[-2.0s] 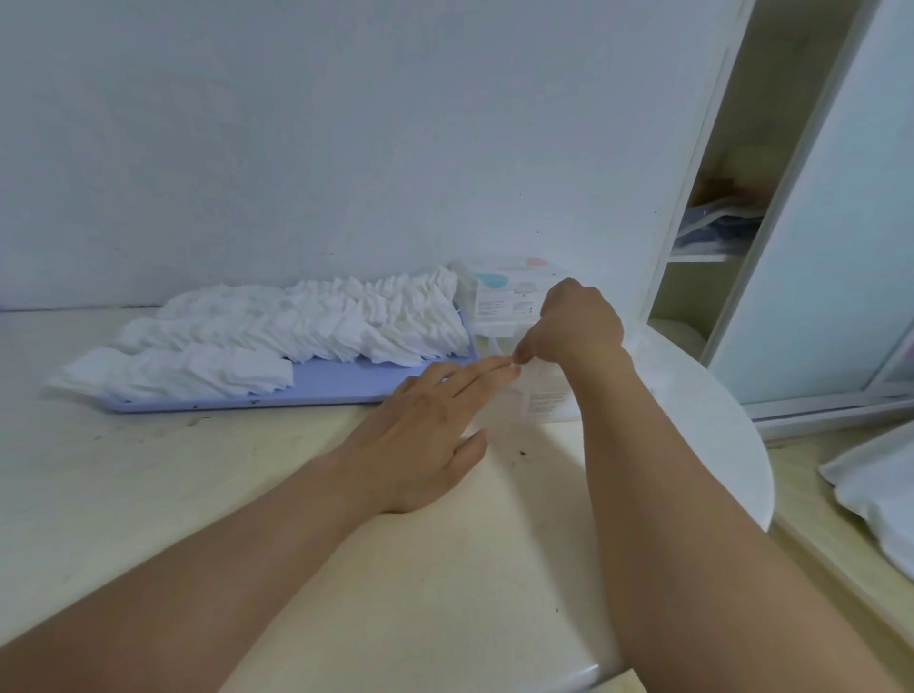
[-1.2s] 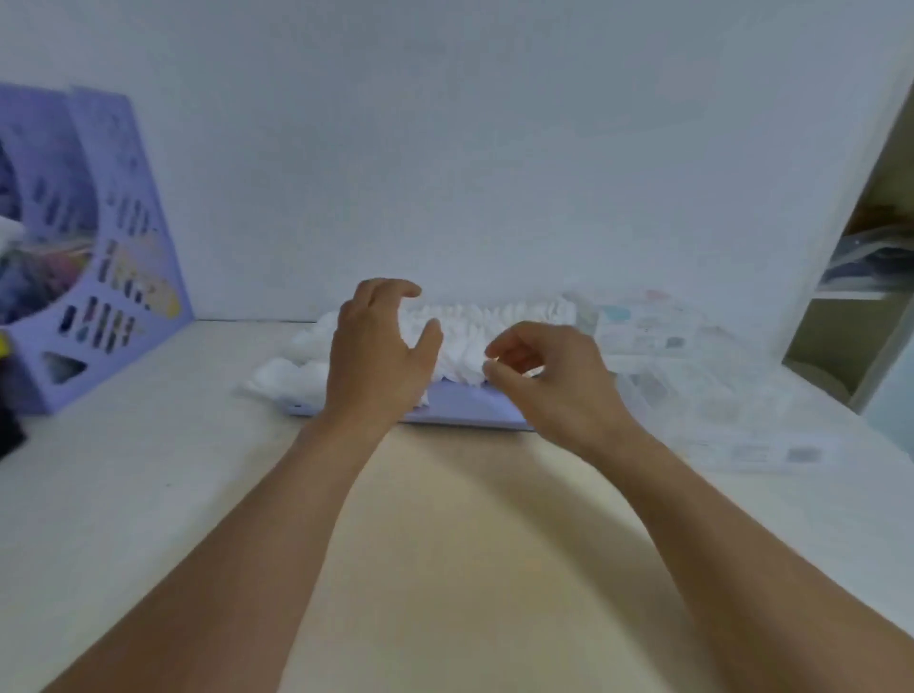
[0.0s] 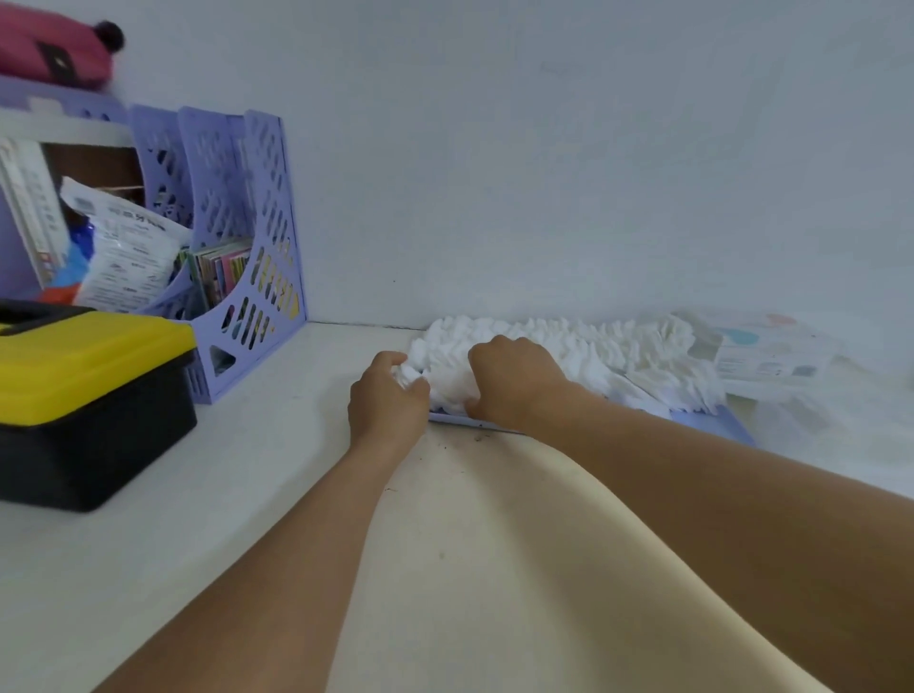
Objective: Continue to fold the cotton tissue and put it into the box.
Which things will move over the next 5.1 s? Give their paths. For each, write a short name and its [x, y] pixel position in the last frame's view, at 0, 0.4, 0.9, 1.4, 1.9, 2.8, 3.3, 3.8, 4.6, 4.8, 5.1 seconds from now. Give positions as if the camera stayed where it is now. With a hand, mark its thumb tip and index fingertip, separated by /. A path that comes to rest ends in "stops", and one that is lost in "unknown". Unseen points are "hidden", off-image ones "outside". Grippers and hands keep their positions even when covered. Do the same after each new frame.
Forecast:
stack of white cotton tissues: [457, 377] [540, 335] [608, 371] [649, 392] [660, 386] [663, 381] [665, 385] [672, 378] [674, 375] [668, 381] [664, 379]
left hand: [416, 382]/[408, 361] [430, 384]/[400, 361] [650, 353]/[633, 366] [690, 427]/[673, 388] [661, 437]/[682, 417] [660, 405]/[695, 409] [662, 412]/[689, 416] [671, 398]/[691, 403] [660, 402]/[683, 401] [658, 403]/[684, 405] [666, 411]/[677, 403]
right hand: [472, 391]/[485, 376] [541, 339]/[559, 351] [649, 354]/[630, 348] [675, 385]/[664, 373] [694, 370]/[683, 361] [686, 376]/[678, 362] [692, 381]/[677, 365] [706, 373]/[677, 355] [695, 372]/[682, 359] [689, 379]/[679, 370] [685, 378]/[681, 368]

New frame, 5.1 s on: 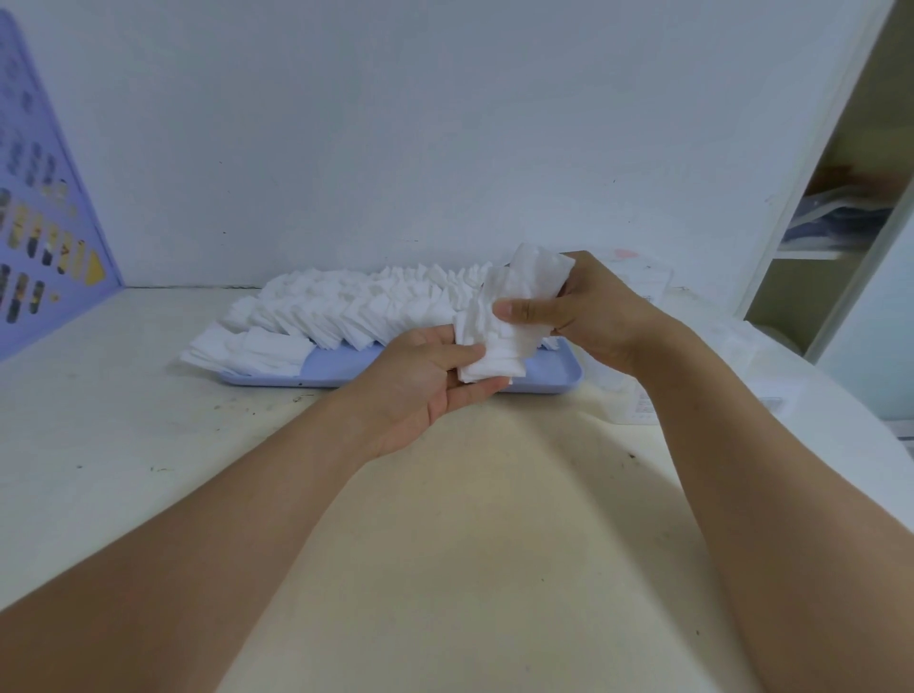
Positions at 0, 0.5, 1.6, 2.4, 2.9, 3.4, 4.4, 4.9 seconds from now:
stack of white cotton tissues: [507, 317] [505, 305] [497, 314] [498, 312] [504, 304] [492, 319] [490, 303] [487, 313]
left hand: [483, 347]/[499, 338] [476, 344]/[501, 331] [472, 348]/[498, 333] [471, 335]/[495, 334] [466, 334]/[488, 335] [469, 319]/[495, 326] [465, 328]/[482, 325] [479, 309]/[492, 315]
right hand: [499, 310]/[499, 301] [496, 305]/[495, 293] [493, 309]/[494, 308] [498, 309]/[502, 292] [526, 269]/[520, 258] [496, 311]/[497, 302] [503, 267]/[505, 274] [494, 290]/[490, 288]

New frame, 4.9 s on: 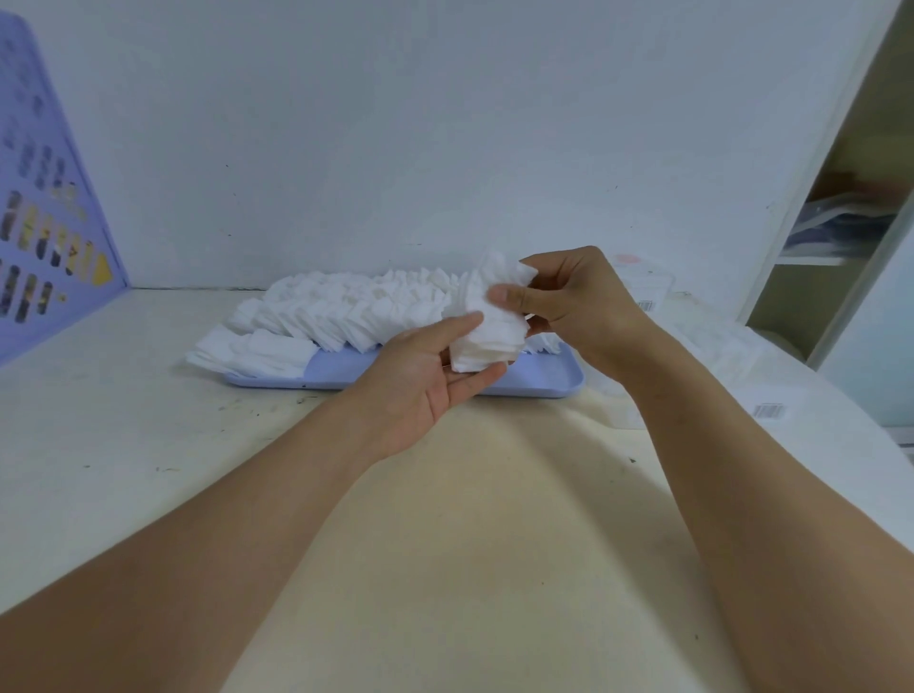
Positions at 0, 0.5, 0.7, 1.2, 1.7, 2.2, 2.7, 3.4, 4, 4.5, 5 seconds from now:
stack of white cotton tissues: [490, 317] [481, 324] [484, 324] [463, 310] [453, 347] [456, 341] [448, 353] [446, 344] [450, 334] [458, 314] [445, 326]
left hand: [481, 313]/[494, 319] [472, 334]/[482, 336] [472, 333]/[490, 327] [457, 324]/[499, 321] [480, 318]/[500, 318] [471, 293]/[496, 311] [474, 300]/[494, 312] [431, 269]/[490, 314] [419, 258]/[488, 299] [451, 316]/[483, 304] [444, 264]/[476, 292]
right hand: [496, 295]/[492, 293] [533, 239]/[529, 258] [491, 296]/[499, 303] [435, 372]/[436, 250] [437, 407]/[429, 253] [426, 394]/[427, 261] [425, 419]/[407, 276] [417, 405]/[414, 267] [416, 385]/[423, 259] [415, 356]/[432, 250] [395, 348]/[400, 271]

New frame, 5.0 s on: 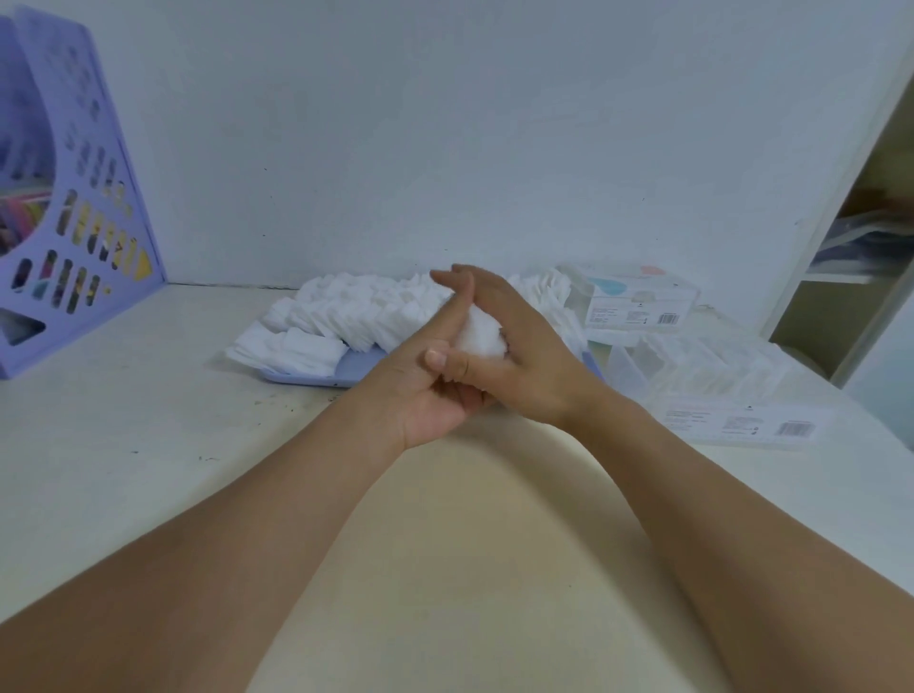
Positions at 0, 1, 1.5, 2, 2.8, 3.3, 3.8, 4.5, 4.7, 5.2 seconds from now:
stack of white cotton tissues: [478, 333] [176, 323] [277, 305] [490, 341] [492, 349] [496, 352] [487, 356] [482, 344] stops
small stack of white cotton tissues: [288, 349] [244, 329] [380, 308] [528, 289] [526, 311] [531, 311] [518, 317] [522, 320] [525, 314] [515, 321]
left hand: [482, 273]/[508, 300] [174, 305]/[170, 314] [273, 311]/[246, 293] [491, 323]/[498, 318] [488, 310]/[496, 322] [490, 325]/[501, 334] [489, 327]/[494, 336] [508, 339]/[497, 334] [503, 336]/[495, 334] [481, 310]/[484, 314]
right hand: [431, 352]/[436, 277] [241, 343]/[284, 345] [391, 312]/[399, 334] [528, 302]/[537, 303] [516, 324]/[527, 326] [521, 324]/[525, 320] [510, 323]/[511, 329] [518, 327]/[520, 304] [516, 294]/[523, 291] [503, 324]/[509, 308]

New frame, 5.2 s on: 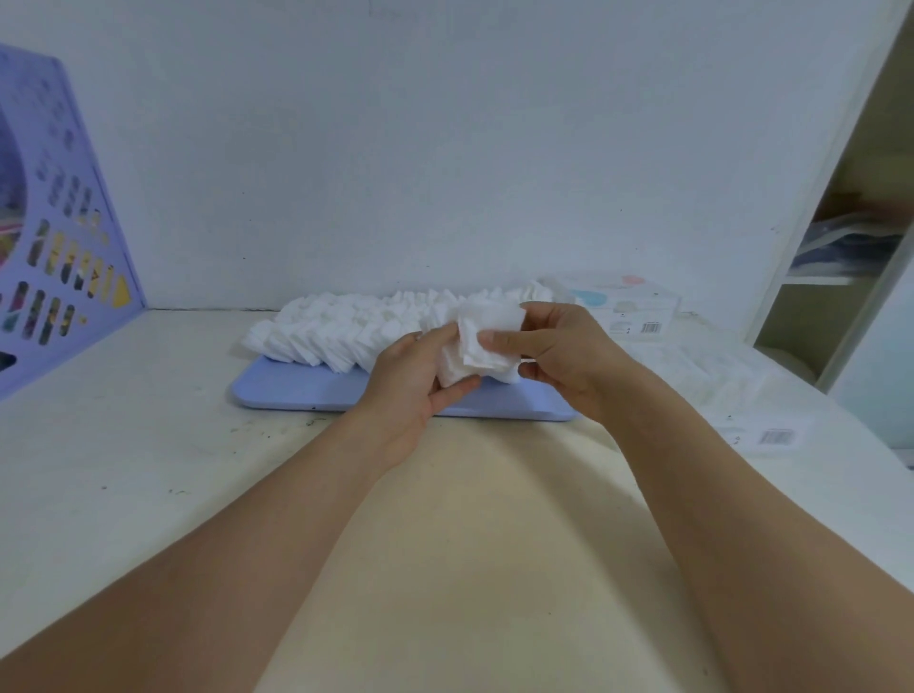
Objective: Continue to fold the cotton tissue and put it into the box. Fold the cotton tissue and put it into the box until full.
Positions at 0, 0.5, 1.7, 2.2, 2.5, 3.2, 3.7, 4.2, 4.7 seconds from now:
stack of white cotton tissues: [463, 357] [450, 340] [467, 345] [460, 342] [466, 351] [465, 358] [532, 343] [734, 277] [614, 337]
small stack of white cotton tissues: [491, 337] [501, 316] [491, 330] [489, 329] [481, 343] [470, 352] [532, 343] [734, 277] [614, 337]
left hand: [458, 327]/[462, 330] [444, 323]/[448, 326] [469, 369]/[473, 337] [461, 360]/[466, 334] [454, 338]/[463, 333] [465, 350]/[499, 337] [505, 343]/[479, 296] [665, 408]/[625, 361] [664, 422]/[639, 405]
right hand: [480, 340]/[487, 324] [502, 305]/[501, 300] [493, 329]/[498, 315] [504, 319]/[499, 309] [485, 346]/[498, 326] [459, 313]/[458, 302] [506, 341]/[505, 334] [699, 261]/[664, 294] [582, 319]/[594, 374]

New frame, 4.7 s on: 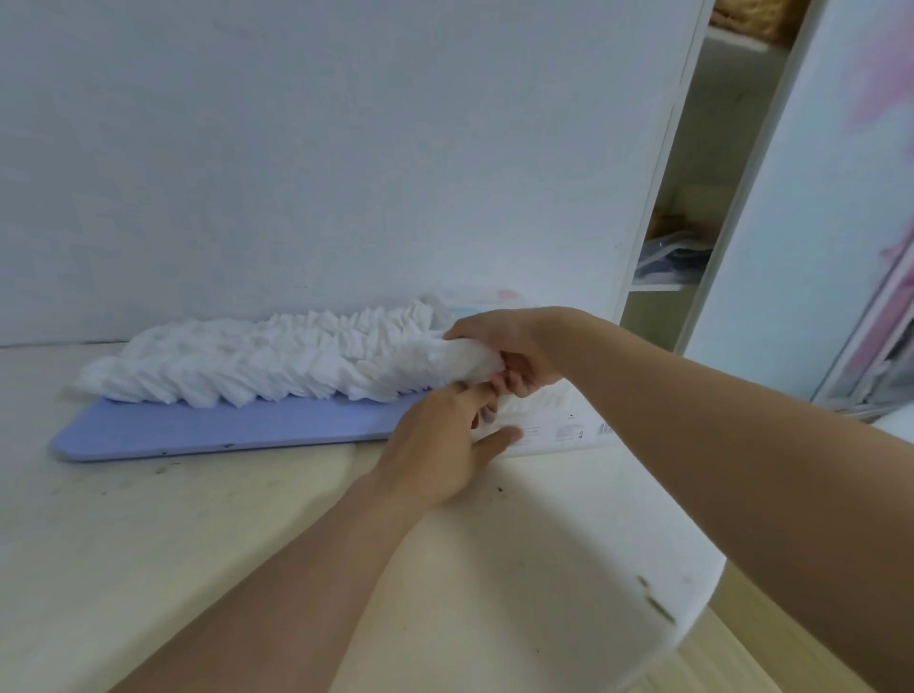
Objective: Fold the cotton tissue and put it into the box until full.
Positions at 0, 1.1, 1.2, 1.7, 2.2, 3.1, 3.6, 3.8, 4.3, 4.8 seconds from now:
stack of white cotton tissues: [460, 360] [505, 406] [507, 407] [505, 412] [504, 381] [504, 381] hidden hidden hidden hidden
small stack of white cotton tissues: [460, 360] [505, 406] [507, 407] [505, 412] [504, 381] [504, 381] hidden hidden hidden hidden
bunch of white cotton tissues: [388, 372] [388, 372] [388, 372] [388, 372] [388, 372] [388, 372] [381, 374] [375, 379] [380, 376] [335, 336]
left hand: [519, 429]/[497, 415] [518, 426]/[485, 423] [520, 426]/[488, 423] [521, 424]/[486, 422] [515, 419]/[495, 396] [296, 388]/[308, 355] [347, 407]/[355, 355] [348, 407]/[353, 358] [351, 408]/[365, 363] [330, 336]/[330, 341]
right hand: [447, 339]/[463, 389] [490, 396]/[505, 388] [495, 399]/[504, 389] [495, 394]/[505, 388] [487, 319]/[506, 326] [374, 386]/[403, 324] [379, 364]/[414, 356] [354, 374]/[398, 359] [365, 374]/[390, 367] [365, 309]/[368, 323]

